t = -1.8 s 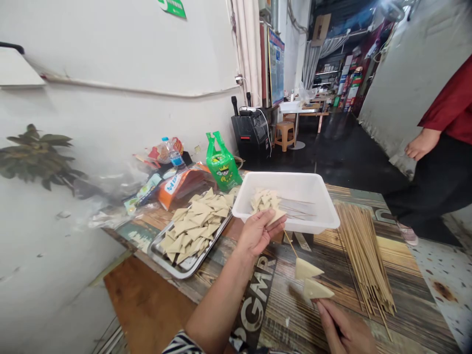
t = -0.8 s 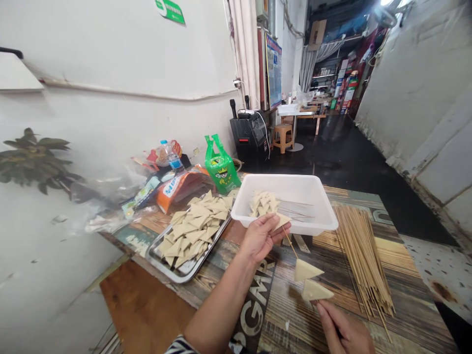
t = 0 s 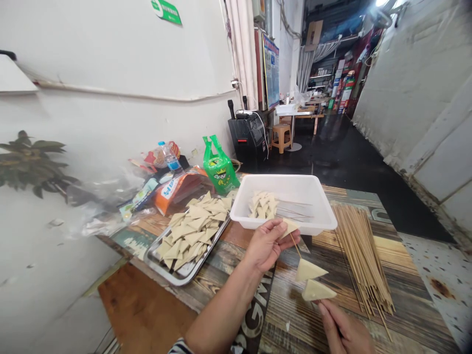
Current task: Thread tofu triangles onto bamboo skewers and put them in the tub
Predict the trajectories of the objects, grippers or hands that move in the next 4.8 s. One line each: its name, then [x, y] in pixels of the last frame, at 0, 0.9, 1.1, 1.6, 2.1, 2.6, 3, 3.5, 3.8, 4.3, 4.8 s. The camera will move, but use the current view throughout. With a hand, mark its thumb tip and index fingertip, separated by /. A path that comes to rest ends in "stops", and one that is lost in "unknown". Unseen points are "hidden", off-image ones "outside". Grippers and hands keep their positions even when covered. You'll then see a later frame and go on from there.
bamboo skewer: [306, 272] [312, 273] [314, 273] [310, 274] [310, 276] [310, 277] [312, 276] [313, 273] [313, 277] [319, 250] [285, 200]
tofu triangle: [316, 291] [319, 285] [322, 286] [318, 287] [318, 289] [317, 289] [318, 288] [322, 284] [315, 272] [319, 249] [275, 198]
tofu triangle: [308, 270] [311, 264] [313, 264] [309, 266] [309, 268] [310, 265] [308, 252] [305, 251] [302, 253] [307, 233] [267, 196]
tofu triangle: [290, 227] [305, 243] [305, 244] [302, 243] [295, 235] [291, 235] [294, 233] [296, 232] [292, 235] [295, 215] [260, 194]
left hand: [287, 225]/[285, 224] [303, 240]/[303, 238] [299, 241]/[300, 232] [304, 247]/[307, 248] [294, 239]/[300, 237] [318, 267]/[321, 273] [308, 261]/[316, 258] [329, 288]/[333, 288] [319, 273]/[321, 274] [255, 265]/[254, 253] [197, 266]/[201, 258]
right hand: [324, 314]/[315, 302] [328, 309]/[319, 297] [328, 309]/[320, 296] [325, 311]/[317, 297] [325, 313]/[316, 299] [325, 314]/[316, 301] [327, 311]/[316, 298] [327, 311]/[317, 297] [325, 314]/[314, 298] [337, 282]/[328, 268] [285, 193]/[289, 201]

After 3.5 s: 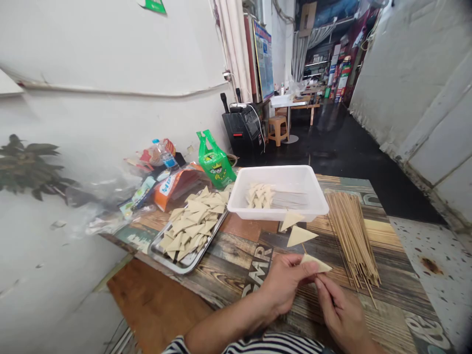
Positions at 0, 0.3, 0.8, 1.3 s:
bamboo skewer: [307, 256] [307, 259] [312, 234] [281, 191]
tofu triangle: [315, 264] [308, 254] [312, 233] [272, 189]
tofu triangle: [299, 236] [297, 238] [301, 219] [264, 188]
tofu triangle: [291, 219] [288, 222] [289, 203] [256, 186]
left hand: [319, 266]/[324, 267] [310, 254]/[314, 255] [252, 250]/[251, 240] [199, 256]/[202, 248]
right hand: [319, 287]/[311, 276] [318, 290]/[308, 277] [328, 261]/[320, 250] [281, 184]/[285, 191]

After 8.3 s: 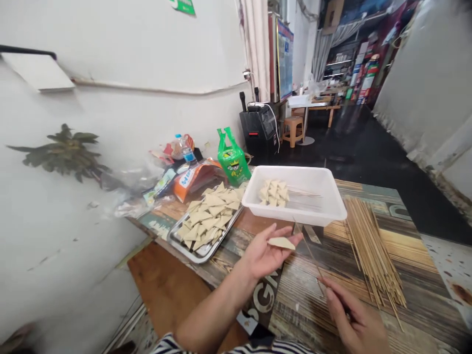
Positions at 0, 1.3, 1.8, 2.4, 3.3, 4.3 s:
bamboo skewer: [313, 259] hidden [299, 270] [301, 273] stops
tofu triangle: [281, 243] [279, 237] [274, 233] [275, 234] [276, 235] [280, 237]
left hand: [278, 226]/[292, 229] [276, 233]/[276, 225] [270, 228]/[273, 226] [271, 230]/[275, 228] [272, 230]/[276, 229] [275, 234]/[279, 232]

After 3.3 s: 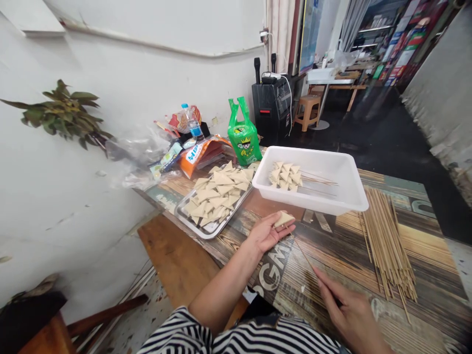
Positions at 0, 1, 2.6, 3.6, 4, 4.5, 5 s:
tofu triangle: [284, 219] [288, 222] hidden [304, 243] [299, 248] stops
tofu triangle: hidden hidden hidden [225, 198] [274, 212] [275, 215] [278, 216]
left hand: [281, 214]/[285, 213] [284, 218]/[288, 216] [235, 209]/[238, 202] [234, 197]/[232, 193] [275, 207]/[275, 200] [275, 210]/[279, 210] [277, 211]/[281, 210]

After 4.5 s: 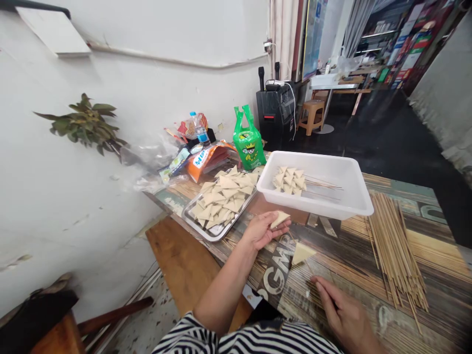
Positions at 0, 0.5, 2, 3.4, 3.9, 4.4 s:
bamboo skewer: [308, 265] [307, 264] [313, 260] hidden [312, 257] [315, 254]
tofu triangle: [302, 254] [302, 253] [311, 249] hidden [314, 264] [318, 263]
tofu triangle: [280, 218] [283, 220] [300, 226] hidden [306, 246] [311, 244]
left hand: [279, 214]/[283, 213] [281, 215]/[286, 213] [308, 238]/[313, 239] [280, 217]/[279, 210] [231, 188]/[231, 183] [268, 203]/[265, 197]

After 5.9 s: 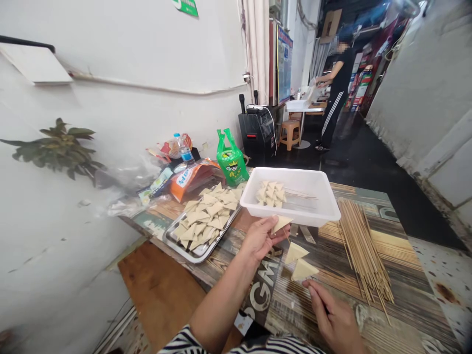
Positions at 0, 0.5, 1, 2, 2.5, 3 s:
tofu triangle: [281, 223] [287, 228] [291, 232] [292, 233] [280, 224] [285, 230]
left hand: [279, 219]/[281, 218] [283, 224]/[286, 223] [289, 229]/[292, 229] [289, 231]/[291, 230] [278, 223]/[280, 221] [282, 230]/[286, 226]

